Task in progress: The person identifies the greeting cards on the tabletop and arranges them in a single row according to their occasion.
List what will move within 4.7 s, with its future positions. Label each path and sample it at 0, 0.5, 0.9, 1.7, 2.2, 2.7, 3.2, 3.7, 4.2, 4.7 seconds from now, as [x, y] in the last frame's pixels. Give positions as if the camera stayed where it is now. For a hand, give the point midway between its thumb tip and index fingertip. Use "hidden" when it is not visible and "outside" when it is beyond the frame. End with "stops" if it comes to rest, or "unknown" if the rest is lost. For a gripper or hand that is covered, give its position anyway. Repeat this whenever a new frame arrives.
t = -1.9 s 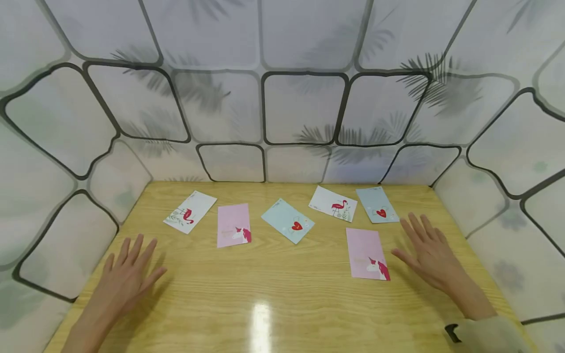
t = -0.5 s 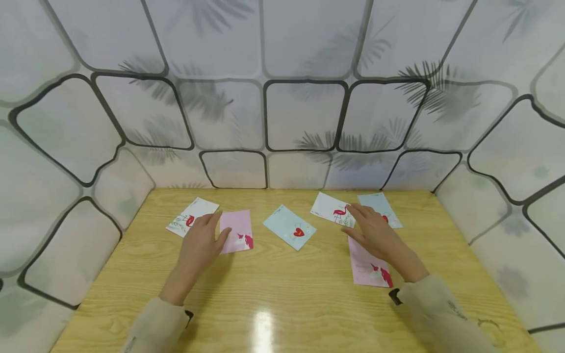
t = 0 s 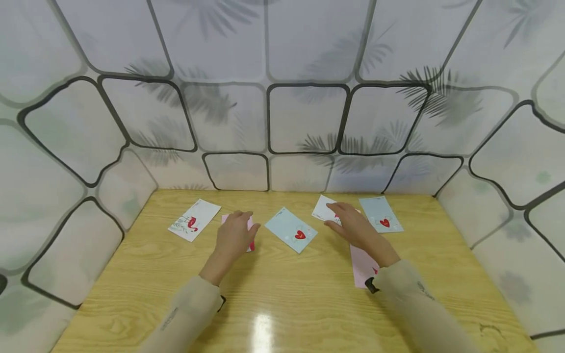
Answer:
light blue card with red heart: [291, 229] [291, 229] [291, 229] [293, 229] [293, 232] [290, 234] [286, 238] [269, 250] [238, 264] [203, 281]
left hand: [256, 220] [269, 224] [274, 226] [276, 225] [277, 223] [276, 213] [275, 211] [258, 218] [228, 232] [196, 246]
right hand: [326, 214] [303, 211] [290, 210] [283, 213] [289, 213] [296, 210] [299, 213] [286, 223] [260, 238] [228, 253]

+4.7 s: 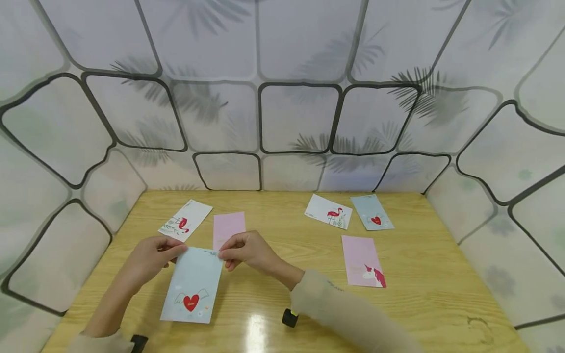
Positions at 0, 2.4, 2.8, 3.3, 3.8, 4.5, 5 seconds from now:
light blue card with red heart: [193, 284] [151, 306] [153, 305] [156, 305] stops
right hand: [220, 255] [181, 274] [182, 272] [184, 270] [182, 270] [205, 243] [248, 219]

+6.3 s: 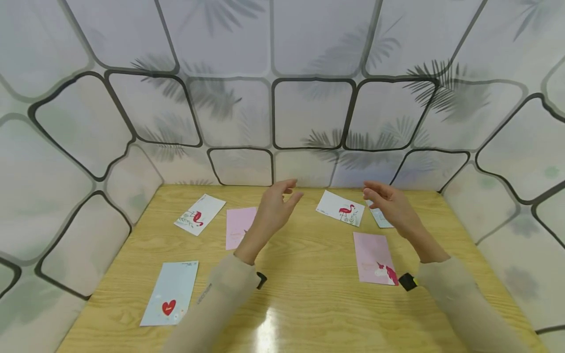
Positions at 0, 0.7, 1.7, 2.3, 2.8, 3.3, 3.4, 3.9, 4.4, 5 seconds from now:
light blue card with red heart: [383, 214] [383, 214] [383, 214] [382, 209] [383, 208] [383, 211] [384, 211] [385, 206] [380, 200] [361, 204]
left hand: [300, 187] [328, 184] [368, 215] [374, 227] [375, 230] [374, 232] [374, 232] [373, 227] [364, 205] [347, 201]
right hand: [364, 186] [394, 188] [393, 209] [388, 222] [388, 222] [393, 221] [395, 222] [400, 212] [395, 206] [376, 215]

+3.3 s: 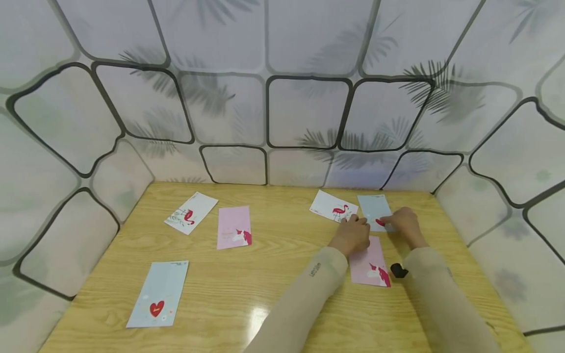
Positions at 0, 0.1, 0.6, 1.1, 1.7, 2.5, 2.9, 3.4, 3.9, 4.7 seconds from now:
light blue card with red heart: [377, 213] [378, 213] [379, 207] [374, 201] [355, 206] [334, 215] [328, 224] [310, 229] [279, 244] [235, 261]
left hand: [367, 233] [368, 233] [367, 228] [358, 205] [341, 201] [323, 208] [319, 215] [302, 218] [281, 213] [233, 228]
right hand: [387, 222] [389, 223] [394, 213] [389, 207] [370, 216] [354, 216] [353, 209] [335, 209] [304, 219] [259, 231]

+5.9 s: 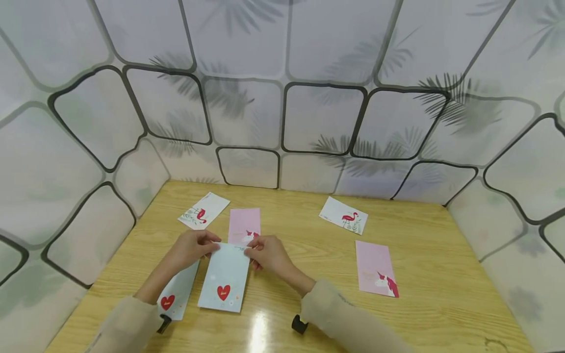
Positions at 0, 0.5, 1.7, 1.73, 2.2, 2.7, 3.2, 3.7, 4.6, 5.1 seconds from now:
light blue card with red heart: [225, 277] [222, 281] [217, 287] [217, 287] [216, 286] [216, 286] stops
left hand: [219, 246] [216, 250] [213, 256] [213, 256] [212, 257] [211, 257] [210, 257] [210, 258] [214, 245] [227, 213]
right hand: [245, 253] [242, 257] [240, 261] [240, 262] [240, 261] [240, 260] [239, 260] [239, 261] [243, 244] [256, 214]

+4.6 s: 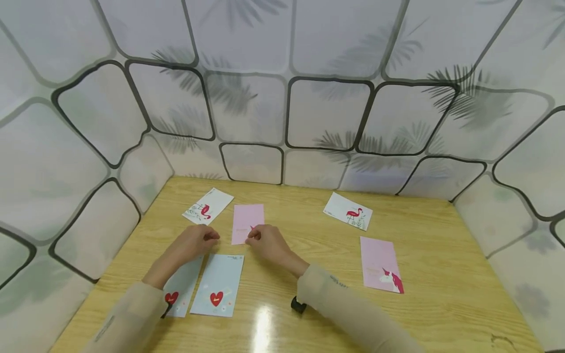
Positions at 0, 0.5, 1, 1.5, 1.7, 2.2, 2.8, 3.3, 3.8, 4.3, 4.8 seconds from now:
pink unicorn card: [248, 224] [248, 224] [248, 224] [248, 224] [248, 224] [249, 225] [253, 220] [263, 214] [269, 226] [273, 238] [274, 250]
left hand: [219, 241] [231, 209] [242, 207] [242, 215] [243, 212] [244, 209] [246, 196] [252, 187] [257, 196] [261, 206] [260, 217]
right hand: [247, 240] [260, 210] [259, 208] [257, 214] [256, 213] [257, 213] [269, 202] [279, 193] [286, 201] [291, 211] [292, 223]

